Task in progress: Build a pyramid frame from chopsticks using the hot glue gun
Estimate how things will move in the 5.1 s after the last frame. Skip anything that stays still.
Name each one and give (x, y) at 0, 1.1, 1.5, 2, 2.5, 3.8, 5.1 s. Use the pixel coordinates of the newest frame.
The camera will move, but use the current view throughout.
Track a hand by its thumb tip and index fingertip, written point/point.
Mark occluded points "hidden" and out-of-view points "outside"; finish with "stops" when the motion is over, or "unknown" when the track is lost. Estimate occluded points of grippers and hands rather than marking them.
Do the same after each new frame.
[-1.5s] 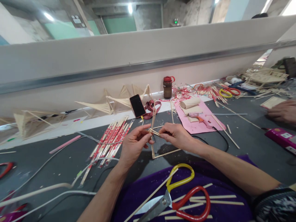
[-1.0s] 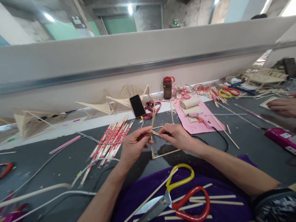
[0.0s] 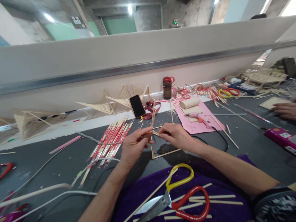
left hand: (151, 135)/(152, 129) (150, 137)/(153, 130) (149, 139)/(154, 139) (149, 138)/(152, 138) (149, 138)/(152, 138) (143, 132)/(141, 128) (139, 129)/(141, 138)
right hand: (161, 136)/(160, 138) (160, 135)/(160, 137) (161, 135)/(160, 138) (161, 135)/(159, 138) (160, 135)/(160, 138) (162, 132)/(160, 134) (164, 131)/(163, 133)

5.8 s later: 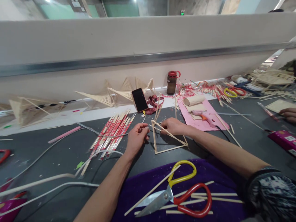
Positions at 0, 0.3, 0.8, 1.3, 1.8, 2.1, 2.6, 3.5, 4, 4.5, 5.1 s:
single wooden chopstick: hidden (184, 135) (173, 121) (179, 122) (180, 122) (180, 122) (182, 123) (182, 120) (170, 113) (174, 113) (173, 113)
left hand: (149, 127)/(148, 126) (150, 128)/(149, 126) (150, 126)/(148, 125) (153, 137)/(151, 134) (152, 143)/(151, 138) (149, 123)/(147, 121) (177, 105)/(177, 102) (186, 110)/(184, 109) (187, 110)/(182, 100) (190, 109)/(186, 100) (188, 108)/(185, 101)
right hand: (162, 131)/(163, 132) (165, 129)/(165, 131) (175, 125)/(174, 125) (179, 124)/(180, 123) (180, 123)/(181, 123) (181, 122)/(182, 123) (183, 123)/(184, 124) (183, 124)/(186, 125) (185, 101)/(180, 99) (176, 102)/(172, 99) (175, 103)/(173, 105)

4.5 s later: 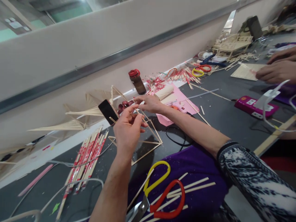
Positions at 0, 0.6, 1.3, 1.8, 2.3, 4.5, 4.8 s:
left hand: (142, 115)/(138, 105) (140, 113)/(138, 107) (137, 114)/(132, 107) (135, 112)/(133, 108) (136, 111)/(134, 107) (137, 110)/(134, 106) unknown
right hand: (139, 107)/(134, 104) (137, 108)/(136, 111) (138, 114)/(135, 115) (137, 114)/(134, 115) (137, 113)/(134, 114) (139, 112)/(136, 113) (139, 109)/(136, 111)

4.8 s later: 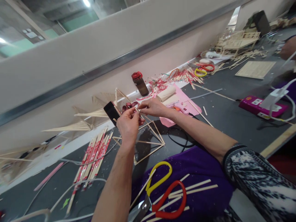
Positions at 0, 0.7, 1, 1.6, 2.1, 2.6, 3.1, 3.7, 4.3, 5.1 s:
pink hot glue gun: (180, 109) (177, 107) (176, 107) (174, 105) (167, 98) (163, 99) (160, 97) (156, 96) (155, 95) (158, 97)
right hand: (142, 111)/(139, 112) (180, 107)/(183, 106) (179, 110)/(183, 107) (176, 105)/(180, 107) (172, 104)/(172, 103) (174, 106)/(168, 104) (168, 101)/(168, 101) (165, 102)/(165, 102) (164, 100)/(166, 104) (162, 101)/(163, 105)

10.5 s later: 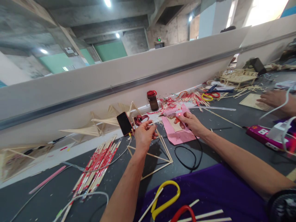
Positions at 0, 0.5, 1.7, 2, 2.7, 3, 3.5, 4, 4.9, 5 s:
pink hot glue gun: (176, 113) (177, 111) (183, 124) (182, 123) (182, 125) (186, 126) (193, 128) stops
left hand: (157, 126)/(153, 121) (157, 125)/(153, 121) (158, 124)/(154, 121) (157, 125)/(153, 119) (154, 126)/(150, 118) (154, 126)/(151, 119) (151, 124)/(150, 118) (151, 118)/(147, 114) (152, 119)/(150, 115) (153, 120)/(151, 115)
right hand: (179, 115)/(177, 120) (180, 113)/(179, 118) (184, 123)/(188, 125) (184, 124)/(189, 124) (187, 124)/(190, 123) (176, 125)/(176, 125) (155, 130)/(158, 131) (159, 131)/(159, 132) stops

